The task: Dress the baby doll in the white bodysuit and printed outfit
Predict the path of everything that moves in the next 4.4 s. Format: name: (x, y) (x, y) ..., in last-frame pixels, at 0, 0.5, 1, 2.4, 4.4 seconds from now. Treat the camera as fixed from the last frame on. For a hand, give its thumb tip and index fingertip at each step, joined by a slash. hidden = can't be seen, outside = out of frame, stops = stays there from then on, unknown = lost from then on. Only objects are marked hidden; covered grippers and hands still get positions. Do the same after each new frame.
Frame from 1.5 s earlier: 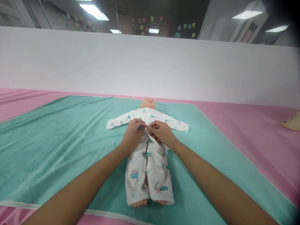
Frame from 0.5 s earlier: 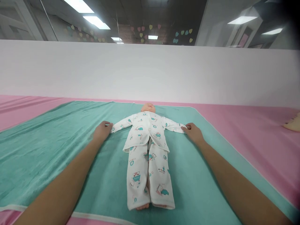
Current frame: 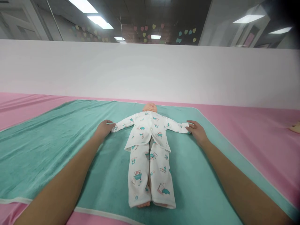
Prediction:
white baby pants with teal print: (150, 174) (150, 174) (150, 174) (150, 174) (148, 160)
left hand: (116, 124)/(113, 124) (107, 120)/(102, 120) (107, 123)/(104, 122) (127, 145)/(131, 147) (140, 183)/(140, 189)
right hand: (187, 127)/(187, 122) (193, 128)/(191, 122) (193, 130)/(191, 124) (167, 149)/(170, 153) (157, 191)/(154, 193)

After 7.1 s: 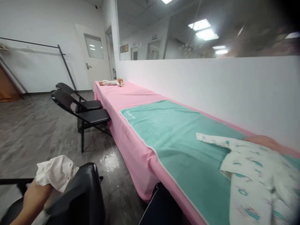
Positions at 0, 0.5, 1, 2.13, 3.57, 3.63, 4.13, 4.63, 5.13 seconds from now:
white baby shirt with teal print: (255, 162) (255, 162) (255, 162) (260, 166) (272, 170) (272, 170) (277, 166) (276, 169) (276, 169)

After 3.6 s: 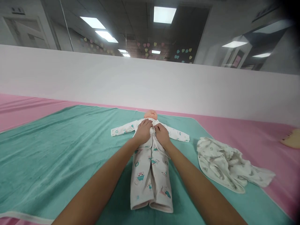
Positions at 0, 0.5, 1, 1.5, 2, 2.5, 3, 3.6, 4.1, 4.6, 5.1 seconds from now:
baby doll with white cloth body: (151, 138) (151, 138) (151, 138) (151, 138) (151, 138) (151, 138) (151, 138) (151, 138) (147, 131) (148, 132) (159, 133)
white baby shirt with teal print: (151, 133) (151, 130) (150, 133) (150, 133) (154, 131) (155, 130) (142, 127) (133, 131) (131, 134) (127, 135) (136, 141)
left hand: (148, 131)/(154, 128) (145, 136)/(152, 135) (146, 136)/(153, 135) (148, 139)/(151, 139) (149, 137)/(148, 135) (144, 136)/(143, 138) (128, 127)/(127, 126) (118, 127)/(120, 125) (134, 133)/(135, 132) (134, 131)/(133, 129) (129, 129)/(126, 134)
right hand: (156, 126)/(156, 130) (148, 140)/(152, 143) (153, 138)/(156, 142) (156, 134)/(157, 137) (183, 135)/(183, 138) (185, 140)/(184, 137) (178, 136)/(181, 135) (173, 134)/(172, 129) (136, 126)/(138, 126) (133, 130)/(133, 124) (144, 127)/(145, 122)

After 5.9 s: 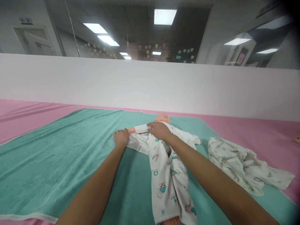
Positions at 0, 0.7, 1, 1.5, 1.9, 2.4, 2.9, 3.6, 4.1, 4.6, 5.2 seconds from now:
baby doll with white cloth body: (164, 137) (164, 134) (164, 133) (157, 133) (153, 131) (151, 132) (158, 134) (161, 140) stops
white baby shirt with teal print: (140, 142) (186, 139) (188, 144) (184, 140) (185, 143) (179, 144) (184, 147) (183, 147) (187, 145) stops
white baby pants with teal print: (169, 176) (169, 176) (169, 176) (169, 176) (169, 176) (169, 176) (169, 176) (169, 176) (160, 172) (163, 176) (163, 180)
left hand: (127, 131)/(127, 134) (144, 127)/(143, 124) (183, 135)/(179, 128) (173, 139)/(173, 124) (174, 137)/(175, 132) (170, 129)/(168, 126) (184, 137)/(182, 132) (145, 142)/(146, 131) (148, 150)/(146, 130) (150, 153)/(147, 139) (151, 163)/(147, 154)
right hand: (149, 128)/(148, 126) (185, 137)/(186, 133) (188, 136)/(190, 137) (196, 140)/(192, 138) (189, 136)/(188, 135) (193, 137)/(192, 138) (191, 137)/(192, 139) (196, 134)/(193, 136) (170, 138)/(169, 132) (171, 139)/(172, 141) (172, 156)/(176, 155)

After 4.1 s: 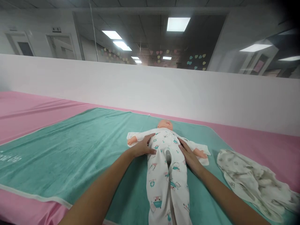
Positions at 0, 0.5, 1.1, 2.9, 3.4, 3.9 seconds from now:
white baby pants with teal print: (167, 177) (177, 184) (174, 184) outside outside hidden
left hand: (156, 154)/(154, 134) (157, 157)/(155, 143) (158, 167)/(155, 157) outside unknown
right hand: (179, 145)/(177, 138) (179, 146)/(179, 148) (180, 163)/(184, 162) outside unknown

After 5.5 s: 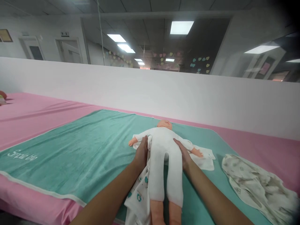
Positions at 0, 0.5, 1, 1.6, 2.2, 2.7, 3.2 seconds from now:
baby doll with white cloth body: (165, 147) (127, 138) (97, 131) stops
white baby shirt with teal print: (199, 159) (199, 159) (199, 159) (199, 159) (181, 150) (188, 151) (193, 173)
white baby pants with teal print: hidden (144, 186) (156, 159) (149, 170) (141, 181) (143, 180) (151, 198)

